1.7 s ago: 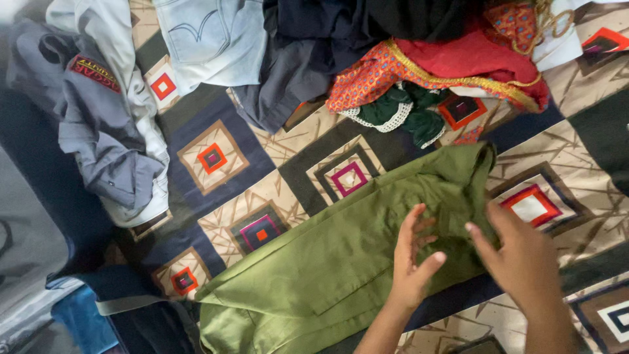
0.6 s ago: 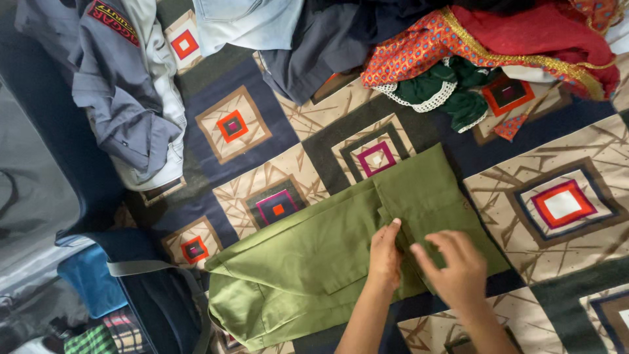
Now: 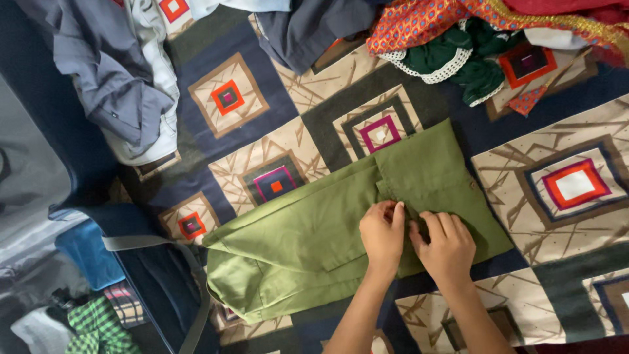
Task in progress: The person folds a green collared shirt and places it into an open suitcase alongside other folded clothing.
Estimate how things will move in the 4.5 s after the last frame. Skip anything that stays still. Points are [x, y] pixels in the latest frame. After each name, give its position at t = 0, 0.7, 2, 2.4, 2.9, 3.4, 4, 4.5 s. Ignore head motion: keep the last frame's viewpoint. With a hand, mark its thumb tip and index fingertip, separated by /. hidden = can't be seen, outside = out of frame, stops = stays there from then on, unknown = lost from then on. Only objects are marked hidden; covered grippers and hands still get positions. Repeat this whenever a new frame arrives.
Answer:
olive green collared shirt: [349, 228] [346, 229] [352, 229] [315, 237] stops
left hand: [401, 203]/[395, 205] [396, 213]/[392, 212] [417, 219]/[398, 188] [382, 210]/[391, 191] [333, 208]/[367, 199] [351, 217]/[359, 210] [376, 232]/[346, 206] [378, 226]/[353, 198]
right hand: [416, 222]/[424, 215] [413, 233]/[415, 219] [453, 208]/[460, 177] [402, 238]/[414, 207] [370, 238]/[378, 217] [373, 233]/[375, 206] [370, 136]/[365, 121] [356, 138]/[355, 133]

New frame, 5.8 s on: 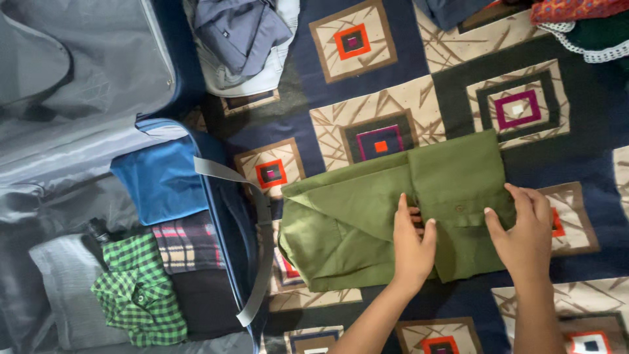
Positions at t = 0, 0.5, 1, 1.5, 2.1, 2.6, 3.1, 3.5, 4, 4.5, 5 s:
olive green collared shirt: [391, 214] [384, 217] [387, 210] [386, 214] [384, 214] [394, 215] [330, 225] [327, 226] [324, 215] [325, 215] [327, 223]
left hand: [431, 222]/[404, 193] [429, 219]/[403, 190] [405, 220]/[385, 192] [434, 220]/[412, 184] [428, 219]/[407, 183] [423, 224]/[401, 184] [297, 222]/[334, 215] [297, 221]/[323, 215] [319, 223]/[308, 197] [317, 230]/[304, 207] [302, 241]/[284, 225]
right hand: [488, 213]/[507, 189] [477, 216]/[492, 196] [457, 218]/[475, 193] [448, 209]/[461, 179] [495, 215]/[510, 198] [470, 227]/[480, 196] [301, 285]/[311, 248] [319, 266]/[324, 239] [314, 251]/[325, 222] [315, 249]/[320, 222] [336, 239]/[338, 216]

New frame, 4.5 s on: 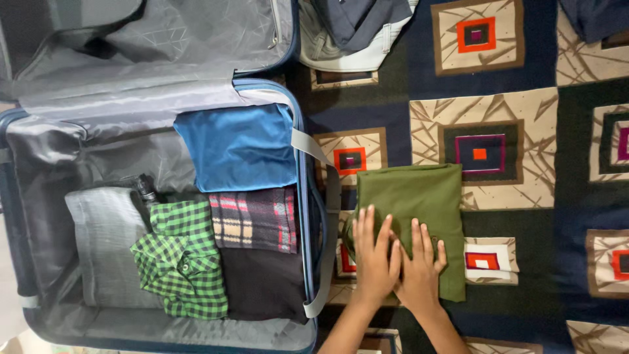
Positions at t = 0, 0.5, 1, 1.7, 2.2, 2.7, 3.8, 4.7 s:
olive green collared shirt: [408, 228] [408, 237] [441, 246] [482, 236] [527, 246] [537, 248] stops
left hand: [399, 244]/[389, 216] [376, 252]/[354, 231] [518, 310]/[499, 284] [502, 250]/[472, 229] outside outside outside outside
right hand: [387, 263]/[397, 234] [416, 256]/[425, 232] [531, 302]/[512, 260] [589, 267]/[607, 248] outside outside outside outside

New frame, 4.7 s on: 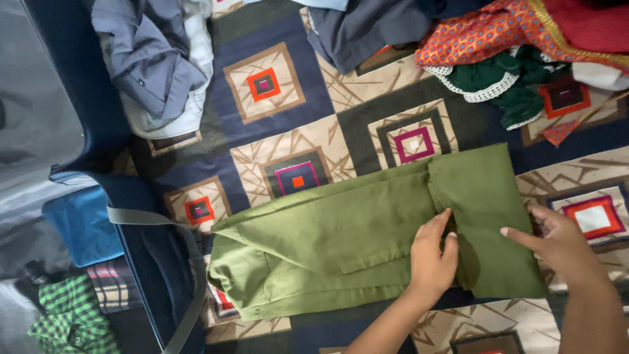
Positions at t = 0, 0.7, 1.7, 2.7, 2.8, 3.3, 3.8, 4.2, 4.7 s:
olive green collared shirt: [371, 234] [339, 232] [337, 235] [347, 237] [346, 235] [342, 236] [307, 243] [303, 241] [301, 241]
left hand: [451, 234]/[450, 209] [406, 208]/[409, 201] [410, 197]/[384, 165] [418, 261]/[410, 230] [416, 262]/[408, 230] [392, 270]/[396, 242] [341, 257]/[350, 244] [325, 250]/[315, 239] [340, 234]/[319, 203]
right hand: [504, 231]/[506, 215] [408, 240]/[426, 230] [409, 229]/[412, 200] [450, 151]/[449, 148] [460, 188]/[461, 176] [439, 250]/[447, 223] [343, 288]/[348, 257] [345, 251]/[348, 224] [349, 240]/[352, 214]

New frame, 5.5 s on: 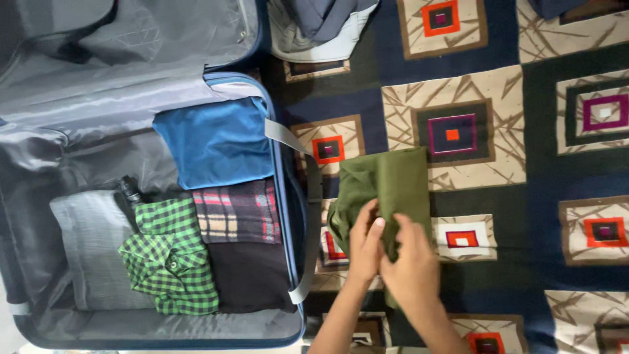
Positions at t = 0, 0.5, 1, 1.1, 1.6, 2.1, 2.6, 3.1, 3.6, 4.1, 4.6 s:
olive green collared shirt: [383, 216] [374, 211] [386, 220] [404, 230] outside outside outside outside [461, 318] [482, 262] [482, 258]
left hand: [381, 220]/[383, 202] [384, 219]/[368, 187] [382, 221]/[369, 185] [391, 232]/[377, 196] [473, 339]/[502, 335] outside outside [318, 353]/outside [384, 278]/[410, 283] [526, 242]/[522, 238] [531, 231]/[514, 236]
right hand: [384, 245]/[398, 216] [406, 219]/[422, 197] [393, 227]/[401, 199] [405, 238]/[418, 208] outside outside outside outside [519, 342]/[534, 299] [523, 263]/[527, 239] [552, 229]/[553, 240]

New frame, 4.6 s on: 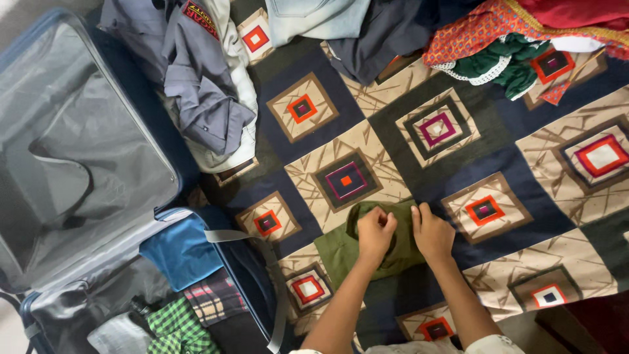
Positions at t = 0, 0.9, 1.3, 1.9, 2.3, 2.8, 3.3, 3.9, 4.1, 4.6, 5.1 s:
olive green collared shirt: [374, 246] [377, 244] [374, 235] [375, 231] [376, 229] [335, 305] outside [178, 353] [163, 352] [101, 330] [78, 282]
left hand: [393, 215]/[387, 222] [347, 222]/[342, 213] [349, 211]/[345, 204] [324, 241]/[309, 228] [330, 244]/[331, 236] [256, 340]/[271, 308] outside outside outside [44, 346]/[66, 335] [46, 298]/[53, 289]
right hand: [412, 208]/[420, 214] [417, 211]/[424, 206] [393, 200]/[396, 191] [423, 213]/[433, 198] [414, 222]/[413, 210] [399, 293]/[389, 274] [286, 350]/[280, 324] [227, 339]/[223, 317] [212, 334]/[211, 316] [133, 320]/[142, 300] [97, 274]/[99, 262]

